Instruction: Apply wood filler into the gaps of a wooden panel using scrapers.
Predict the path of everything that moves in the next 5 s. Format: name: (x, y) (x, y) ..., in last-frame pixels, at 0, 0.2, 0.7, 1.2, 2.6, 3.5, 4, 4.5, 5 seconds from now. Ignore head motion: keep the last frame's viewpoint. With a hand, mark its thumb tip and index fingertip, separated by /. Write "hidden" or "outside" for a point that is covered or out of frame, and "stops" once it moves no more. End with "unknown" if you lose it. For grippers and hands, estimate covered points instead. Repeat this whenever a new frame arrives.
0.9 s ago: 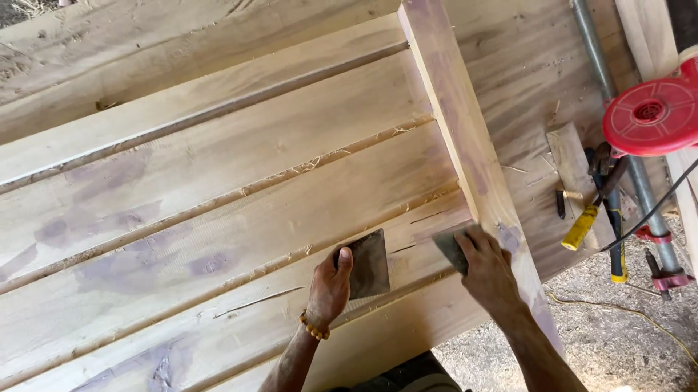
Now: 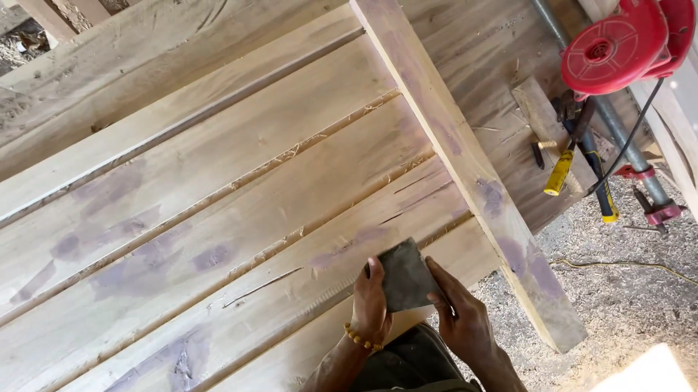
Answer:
large dark metal scraper: (405, 277) (408, 274) (353, 276) (370, 290) (281, 242) (356, 282) (307, 330) outside outside
smaller gray metal scraper: hidden hidden (443, 214) (456, 251) (415, 228) (386, 266) (400, 355) outside outside
left hand: (368, 256)/(393, 256) (370, 256)/(391, 251) (311, 263)/(336, 254) (332, 273)/(356, 272) (237, 236)/(262, 247) (321, 271)/(341, 261) (274, 364)/(285, 300) outside outside
right hand: (430, 292)/(433, 262) (433, 315)/(432, 287) (460, 230)/(448, 204) (471, 265)/(462, 238) (423, 248)/(404, 221) (390, 277)/(384, 249) (408, 369)/(397, 341) outside outside

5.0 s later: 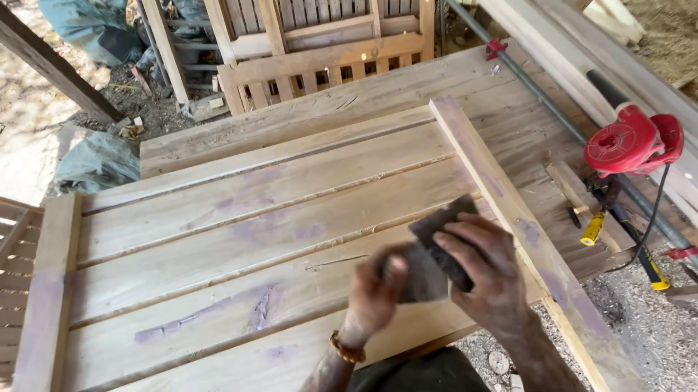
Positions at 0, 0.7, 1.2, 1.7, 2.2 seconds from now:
large dark metal scraper: (417, 274) (415, 304) (405, 282) (364, 206) (367, 213)
smaller gray metal scraper: (448, 240) (473, 251) (488, 283) (451, 247) (451, 222)
left hand: (403, 259)/(401, 252) (398, 272)/(413, 275) (395, 252)/(401, 259) (349, 192)/(355, 196) (352, 200)/(357, 210)
right hand: (456, 263)/(441, 235) (488, 242)/(481, 231) (485, 286)/(492, 286) (456, 257)/(440, 243) (455, 238)/(443, 216)

